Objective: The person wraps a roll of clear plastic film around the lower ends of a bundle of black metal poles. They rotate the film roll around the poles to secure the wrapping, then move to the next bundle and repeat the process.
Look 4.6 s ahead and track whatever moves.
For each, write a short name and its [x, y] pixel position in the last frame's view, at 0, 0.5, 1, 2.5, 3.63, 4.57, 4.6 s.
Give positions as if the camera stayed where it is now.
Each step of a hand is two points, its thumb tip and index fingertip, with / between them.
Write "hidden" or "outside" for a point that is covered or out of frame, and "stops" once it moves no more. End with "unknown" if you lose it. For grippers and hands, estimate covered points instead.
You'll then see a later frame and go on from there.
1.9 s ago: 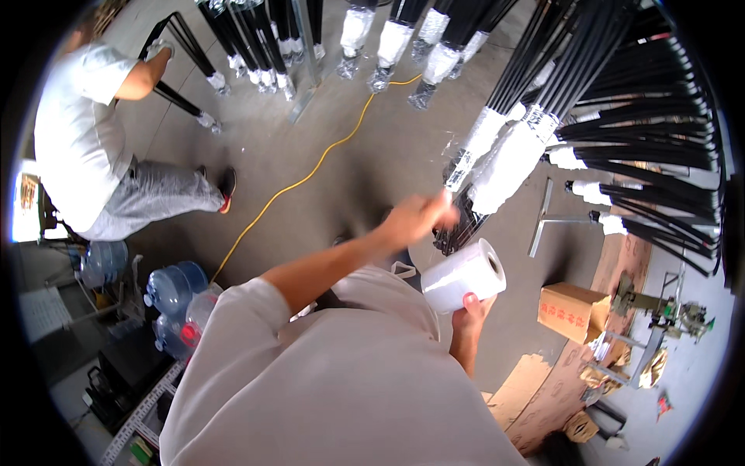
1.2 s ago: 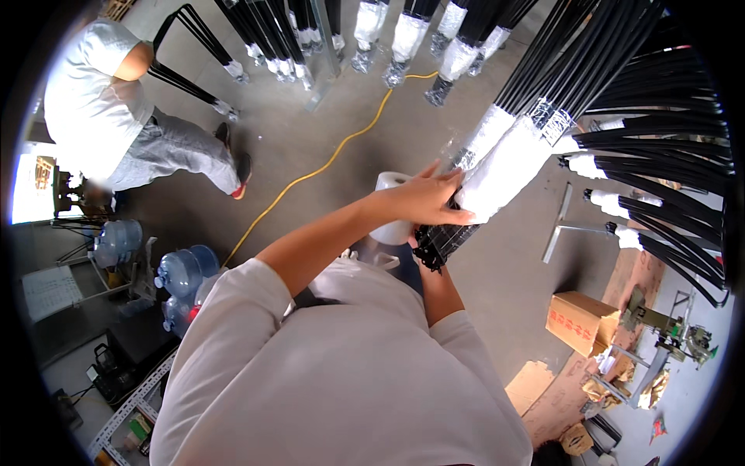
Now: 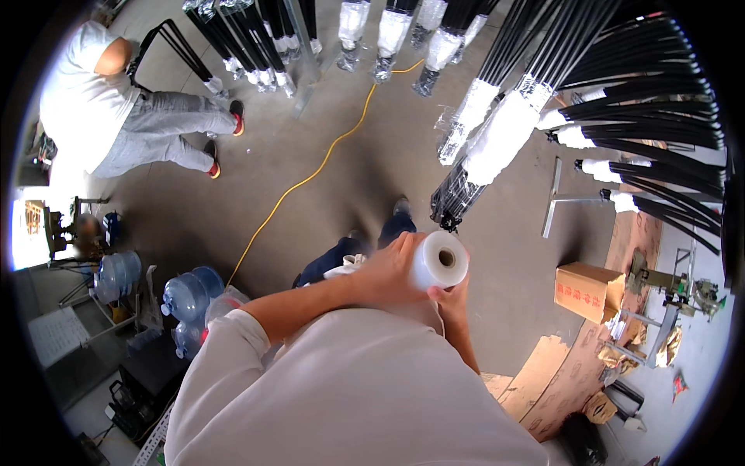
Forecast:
roll of clear plastic film: [440, 262] [498, 288] [390, 188] [450, 273] [535, 220] [435, 177] [436, 175]
bundle of black metal poles: [530, 96] [535, 100] [526, 90] [549, 89] [556, 84] [536, 81] [535, 76]
left hand: [423, 294]/[427, 238] [479, 201]/[474, 190] [467, 204]/[456, 190] [445, 316]/[444, 256] [460, 171]/[468, 184] [446, 203]/[444, 177] [437, 200]/[436, 175]
right hand: [428, 293]/[447, 247] [507, 299]/[520, 265] [414, 196]/[408, 190] [501, 204]/[494, 204] [526, 221]/[541, 199] [467, 170]/[449, 161] [468, 170]/[450, 160]

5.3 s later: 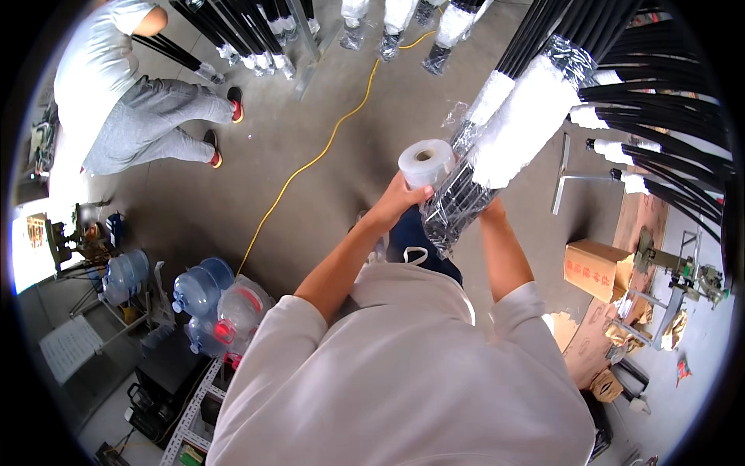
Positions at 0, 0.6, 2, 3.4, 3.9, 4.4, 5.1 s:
roll of clear plastic film: [426, 167] [404, 180] [374, 217] [466, 257] [470, 275] [462, 263] [367, 229]
bundle of black metal poles: [559, 70] [533, 81] [486, 38] [526, 81] [528, 69] [520, 55] [510, 80]
left hand: [429, 190]/[428, 160] [401, 187]/[409, 168] [356, 243]/[381, 197] [417, 211]/[423, 187] [461, 196]/[467, 177] [443, 176]/[448, 169] [363, 261]/[346, 206]
right hand: [451, 172]/[438, 147] [464, 187]/[450, 153] [416, 172]/[412, 141] [492, 276]/[471, 238] [497, 285]/[477, 256] [470, 282]/[473, 228] [453, 158]/[431, 158]

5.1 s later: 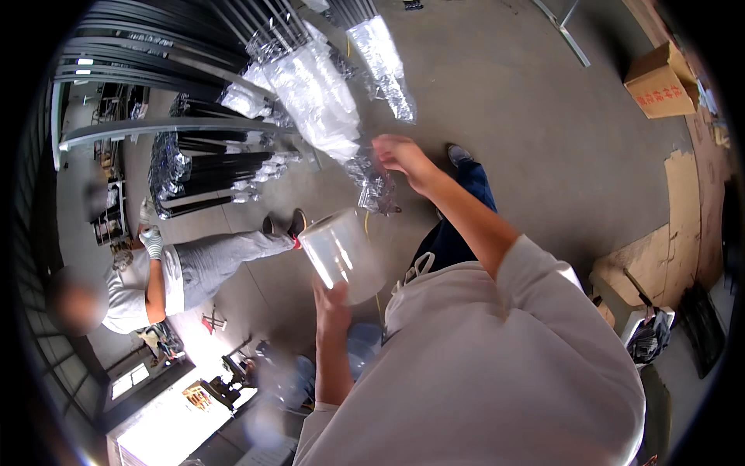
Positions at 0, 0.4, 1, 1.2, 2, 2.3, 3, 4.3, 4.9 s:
roll of clear plastic film: [342, 255] [334, 207] [380, 138] [382, 132] [411, 193] [432, 194] [459, 203] [510, 35] outside
bundle of black metal poles: [291, 64] [291, 64] [291, 64] [292, 64] [293, 71] [288, 63] [290, 67] outside outside
left hand: [335, 285]/[329, 247] [323, 221]/[330, 206] [376, 207]/[351, 182] [392, 197]/[354, 179] [364, 196]/[373, 167] [361, 195]/[381, 169] [323, 169]/[370, 165] [325, 69]/[337, 59] outside
right hand: [382, 135]/[373, 151] [351, 183]/[342, 178] [364, 152]/[379, 117] [371, 147]/[380, 114] [428, 179]/[403, 168] [464, 153]/[402, 170] [463, 149]/[426, 164] [536, 5]/[476, 0] unknown

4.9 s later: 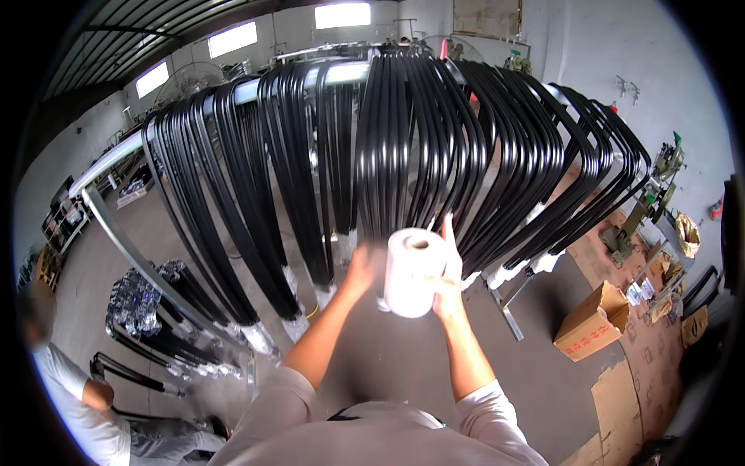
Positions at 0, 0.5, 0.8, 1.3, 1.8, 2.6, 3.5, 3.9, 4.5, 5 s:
roll of clear plastic film: [414, 271] [400, 165] [418, 225] [450, 359] [471, 351] [470, 343] [421, 354] [431, 346] [423, 311] [417, 314]
bundle of black metal poles: [393, 163] [388, 175] [396, 196] [397, 255] [391, 261] stops
left hand: [381, 250]/[385, 248] [379, 169]/[386, 176] [373, 173]/[399, 184] [392, 302]/[401, 303] [444, 362]/[451, 347] [453, 366]/[471, 360] [404, 346]/[396, 348] [387, 346]/[382, 347] [374, 320]/[374, 318] [375, 308]/[380, 301]
right hand: [420, 279]/[446, 216] [404, 149]/[421, 116] [439, 212]/[429, 180] [469, 338]/[439, 326] [488, 329]/[446, 334] [478, 324]/[447, 327] [432, 361]/[420, 340] [430, 348]/[436, 335] [407, 320]/[434, 304] [410, 322]/[424, 301]

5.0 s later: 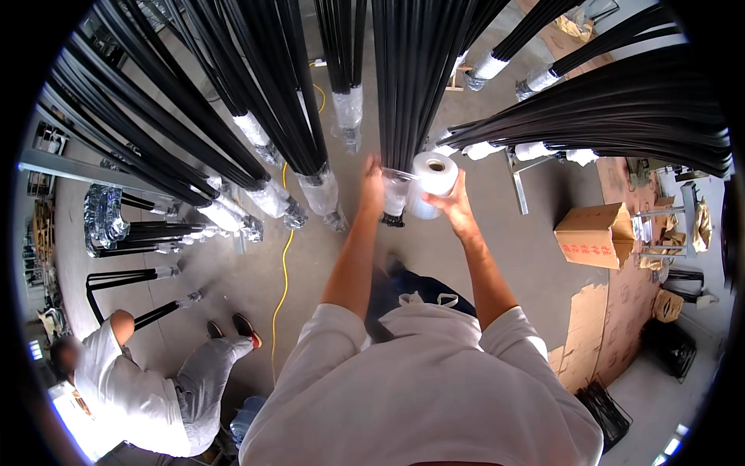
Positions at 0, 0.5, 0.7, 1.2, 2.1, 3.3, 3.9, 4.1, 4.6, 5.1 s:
roll of clear plastic film: [432, 183] [454, 206] [378, 218] [385, 217] [393, 233] [428, 350] [493, 267] [355, 253] [336, 303] [391, 352]
bundle of black metal poles: [407, 99] [430, 173] [419, 176] [443, 156] [450, 152] [445, 222] [434, 232] [421, 218] [404, 244] [404, 244]
left hand: [374, 161]/[381, 151] [393, 230]/[395, 237] [389, 248]/[376, 246] [388, 250]/[362, 209] [405, 237]/[422, 219] [426, 382]/[406, 321] [445, 250]/[440, 235] [433, 249]/[428, 237] [359, 324]/[328, 292] [402, 381]/[367, 347]
right hand: [422, 196]/[444, 164] [438, 225]/[447, 188] [412, 228]/[400, 201] [417, 219]/[406, 201] [406, 289]/[401, 266] [424, 388]/[444, 312] [492, 262]/[486, 243] [384, 249]/[372, 232] [360, 299]/[322, 273] [431, 373]/[417, 334]

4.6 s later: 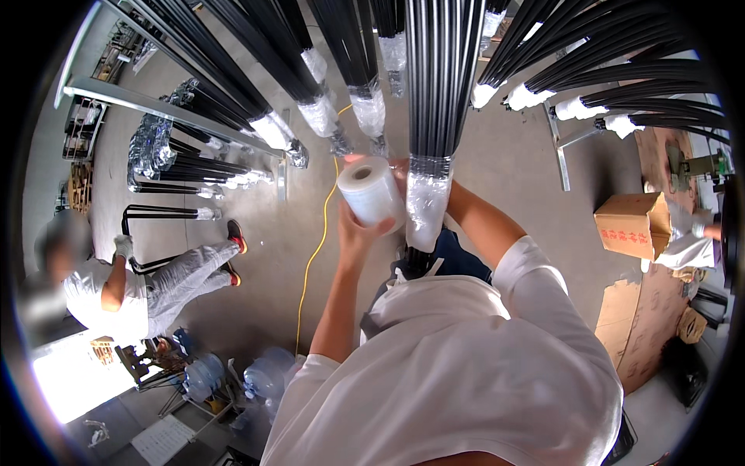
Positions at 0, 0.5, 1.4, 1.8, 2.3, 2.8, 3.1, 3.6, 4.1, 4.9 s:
roll of clear plastic film: [370, 192] [418, 256] [503, 213] [380, 241] [404, 253] [417, 288] [441, 292] [516, 243] [386, 254] [439, 309]
bundle of black metal poles: [435, 122] [435, 122] [466, 147] [448, 164] [448, 164] [448, 164] [448, 164] [475, 174] [465, 189] [465, 189]
left hand: [389, 221]/[364, 191] [425, 294]/[394, 247] [465, 181]/[463, 169] [393, 247]/[349, 216] [406, 288]/[383, 239] [418, 319]/[399, 268] [419, 318]/[418, 268] [468, 234]/[464, 214] [412, 257]/[372, 238] [451, 337]/[417, 306]
right hand: [393, 173]/[360, 161] [457, 280]/[446, 238] [498, 220]/[495, 206] [402, 221]/[392, 211] [398, 234]/[370, 228] [466, 263]/[457, 239] [430, 323]/[450, 263] [510, 242]/[513, 219] [404, 263]/[388, 240] [470, 256]/[455, 244]

